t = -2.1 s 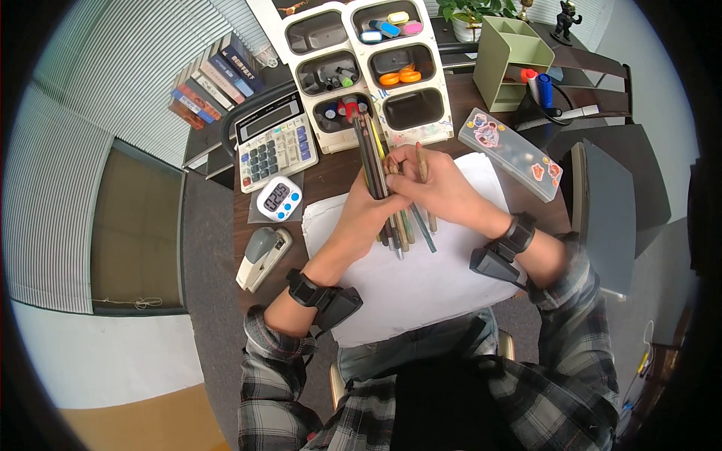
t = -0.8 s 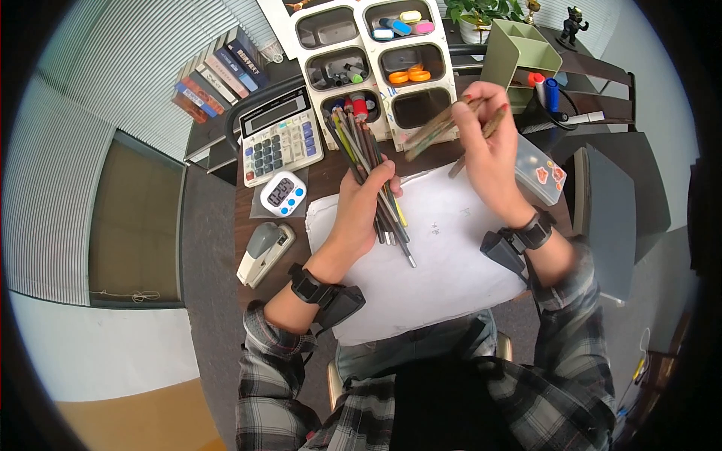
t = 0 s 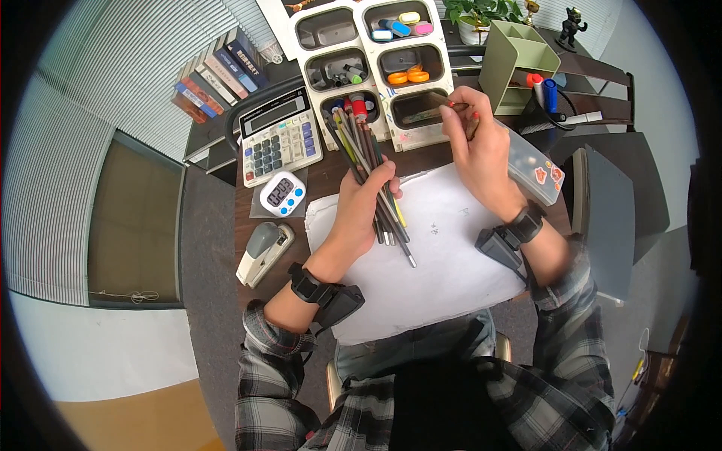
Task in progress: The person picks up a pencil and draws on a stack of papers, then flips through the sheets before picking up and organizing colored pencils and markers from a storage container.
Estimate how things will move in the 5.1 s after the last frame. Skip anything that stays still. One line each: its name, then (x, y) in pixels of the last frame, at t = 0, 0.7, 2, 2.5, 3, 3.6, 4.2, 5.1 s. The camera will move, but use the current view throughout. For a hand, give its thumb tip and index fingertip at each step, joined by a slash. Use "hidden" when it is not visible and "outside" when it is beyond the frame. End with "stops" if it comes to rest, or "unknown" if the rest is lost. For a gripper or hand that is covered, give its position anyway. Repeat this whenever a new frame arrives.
bundle of colored pencils: (369, 175) (370, 174) (368, 176) (369, 175) (369, 175) (386, 180) (381, 181) (378, 178)
small bunch of tan pencils: (435, 108) (419, 121) (406, 115) stops
tan pencil with red tip: (468, 132) (437, 138) (451, 127) (421, 121) (414, 114) stops
teal pencil: hidden hidden hidden hidden hidden (408, 191) (419, 169) (430, 119)
yellow pencil: (386, 191) (387, 190) (385, 192) (386, 192) (386, 192) (400, 163) (394, 162) (391, 163)
left hand: (391, 163)/(388, 163) (392, 165)/(388, 163) (391, 166)/(388, 164) (392, 166)/(389, 164) (392, 166)/(389, 164) (411, 176)/(415, 175) (405, 173)/(409, 169) (402, 168)/(403, 163)
right hand: (442, 111)/(452, 94) (421, 140)/(426, 124) (449, 103)/(449, 95) (425, 131)/(425, 113) (429, 143)/(425, 115) (401, 161)/(407, 166) (417, 134)/(421, 146) (436, 128)/(434, 113)

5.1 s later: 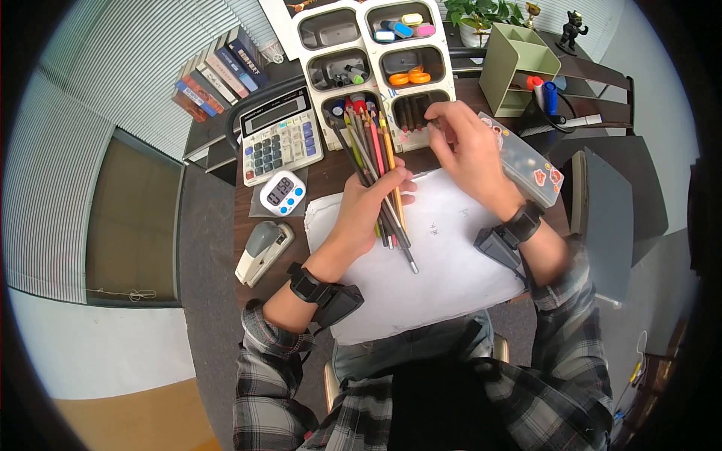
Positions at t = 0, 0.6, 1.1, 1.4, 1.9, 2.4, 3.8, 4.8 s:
bundle of colored pencils: (378, 178) (379, 178) (392, 183) (383, 183) (382, 182) (380, 180) (380, 183) (375, 178)
yellow pencil: (391, 163) (394, 163) (416, 165) (450, 137) (450, 107) (430, 122) stops
dark gray pencil: hidden hidden hidden hidden hidden hidden (455, 107) (438, 127)
orange pencil: (393, 176) (395, 180) (410, 191) (401, 186) (397, 185) (398, 183) (397, 186) (391, 183)
left hand: (402, 169)/(403, 164) (403, 170)/(403, 166) (416, 182)/(423, 173) (406, 174)/(409, 168) (402, 171)/(403, 167) (402, 169)/(405, 165) (403, 173)/(403, 171) (392, 164)/(398, 165)
right hand: (437, 129)/(435, 115) (450, 132)/(440, 117) (413, 148)/(420, 154) (457, 99)/(454, 114) (454, 109)/(451, 103) (458, 123)/(444, 111) (456, 112)/(454, 100) (420, 184)/(408, 179)

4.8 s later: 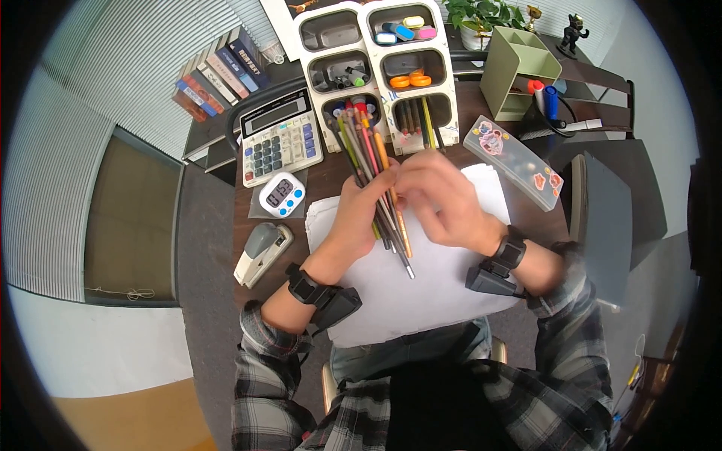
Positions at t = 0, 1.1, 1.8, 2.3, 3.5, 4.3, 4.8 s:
bundle of colored pencils: (375, 180) (374, 182) (373, 182) (374, 182) (354, 173) (355, 173) (361, 175)
orange pencil: (390, 186) (388, 179) (390, 180) (391, 180) (360, 163) (365, 166) (367, 166)
left hand: (392, 167)/(398, 168) (388, 169)/(395, 165) (391, 171)/(397, 168) (394, 171)/(399, 170) (366, 146)/(369, 163) (358, 144)/(371, 160) (372, 148)/(381, 158)
right hand: (420, 187)/(408, 182) (412, 200)/(405, 197) (414, 199)/(408, 195) (414, 197)/(410, 195) (386, 222)/(401, 215) (387, 201)/(402, 203) (389, 196)/(404, 197)

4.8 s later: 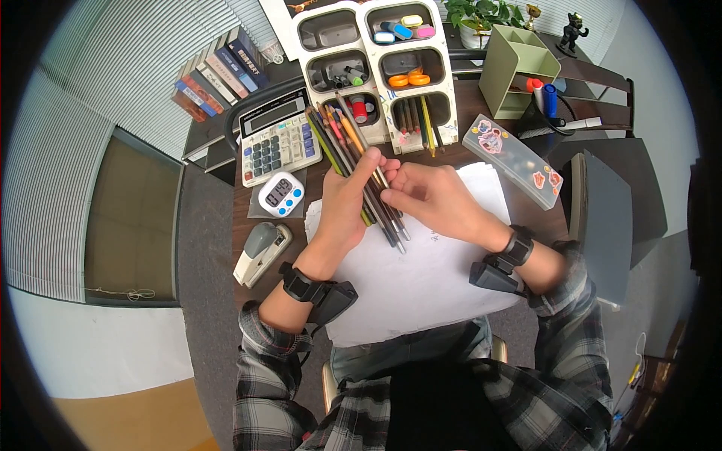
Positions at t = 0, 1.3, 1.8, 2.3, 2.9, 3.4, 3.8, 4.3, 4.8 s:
bundle of colored pencils: (360, 174) (359, 182) (359, 183) (359, 183) (358, 183) (344, 176) (340, 172) (340, 169) (357, 167)
black pencil: (367, 158) (466, 136) (461, 129) (448, 130) (439, 128) stops
orange pencil: (365, 165) (367, 170) (367, 170) (367, 170) (366, 170) (353, 167) (351, 165) (347, 159) (361, 145)
left hand: (371, 147)/(380, 157) (371, 149)/(371, 167) (371, 148)/(369, 166) (371, 149)/(371, 169) (365, 147)/(369, 166) (341, 138)/(348, 153) (340, 139)/(348, 152) (343, 142)/(352, 154) (366, 146)/(379, 156)
right hand: (388, 195)/(403, 196) (437, 120)/(449, 107) (429, 116)/(449, 108) (426, 127)/(441, 114) (453, 108)/(452, 110) (399, 255)/(409, 226) (392, 241)/(398, 240) (389, 231)/(389, 231) (398, 222)/(396, 238)

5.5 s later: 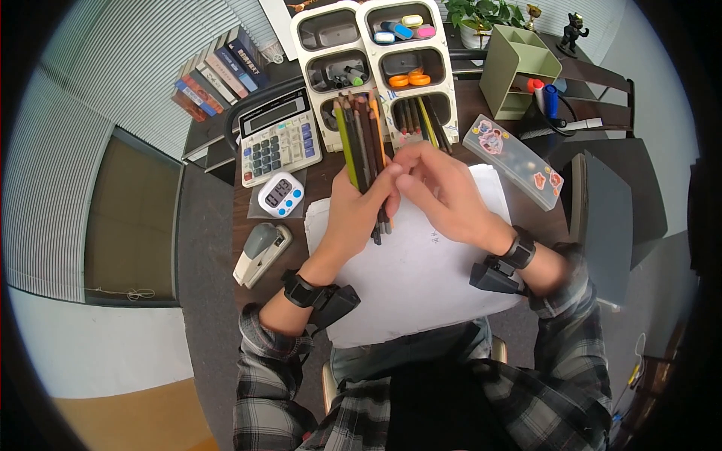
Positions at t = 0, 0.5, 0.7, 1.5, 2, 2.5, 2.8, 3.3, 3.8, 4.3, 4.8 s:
bundle of colored pencils: (365, 163) (357, 163) (355, 163) (396, 170) (392, 169) (368, 169) (363, 168) (363, 169) (367, 169) (383, 175) (375, 175)
orange pencil: (379, 141) (366, 140) (365, 142) (420, 150) (423, 144) (449, 135) (457, 105) (439, 115) (429, 123) stops
dark brown pencil: hidden hidden hidden hidden hidden (385, 159) (376, 158) (376, 158) (385, 155) (409, 150) (453, 128)
left hand: (396, 165)/(393, 176) (393, 163)/(384, 179) (389, 161)/(381, 171) (420, 189)/(413, 171) (413, 179)/(411, 170) (386, 157)/(391, 172) (377, 156)/(383, 171) (378, 155)/(383, 169) (387, 157)/(390, 175) (410, 175)/(405, 190) (398, 166)/(401, 177)
right hand: (401, 181)/(402, 171) (413, 162)/(410, 146) (409, 166)/(407, 148) (405, 176)/(419, 161) (414, 155)/(431, 166) (462, 111)/(457, 121) (469, 101)/(464, 95) (444, 117)/(440, 105) (434, 126)/(437, 116) (416, 152)/(424, 145) (476, 97)/(477, 107)

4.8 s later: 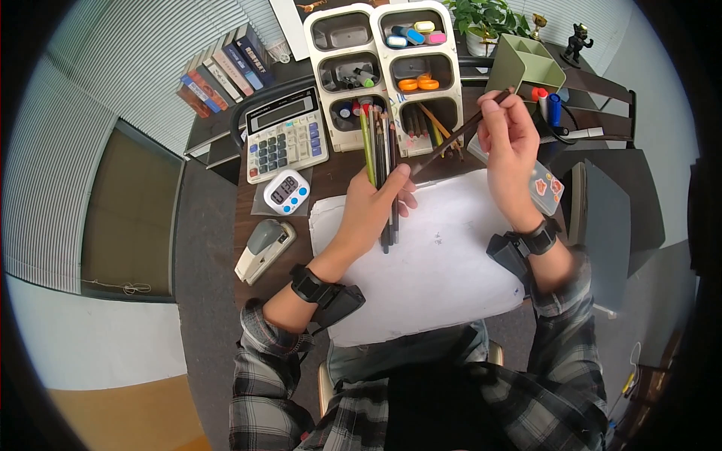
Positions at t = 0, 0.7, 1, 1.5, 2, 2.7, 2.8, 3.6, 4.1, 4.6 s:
bundle of colored pencils: (382, 175) (383, 174) (383, 173) (397, 177) (382, 175) (383, 175) (383, 175) (403, 182) (388, 180) (384, 180)
dark brown pencil: (461, 132) (444, 127) hidden hidden hidden hidden hidden hidden hidden hidden
black pencil: hidden hidden hidden (418, 161) (482, 103) (457, 123) (458, 124) hidden hidden hidden
dark blue pencil: hidden hidden hidden hidden hidden hidden hidden (418, 175) (445, 149) (456, 114)
left hand: (406, 167)/(407, 178) (405, 168)/(404, 185) (405, 167)/(403, 186) (424, 184)/(418, 191) (405, 168)/(406, 187) (406, 169)/(405, 185) (407, 170)/(406, 185) (428, 189)/(423, 192) (408, 171)/(410, 186) (403, 168)/(404, 182)
right hand: (484, 103)/(485, 112) (439, 135)/(441, 120) (439, 134)/(443, 121) (425, 155)/(435, 148) (498, 101)/(496, 96) (452, 120)/(455, 116) (454, 119)/(456, 117) (426, 156)/(433, 148) (469, 112)/(468, 115) (469, 118)/(474, 109)

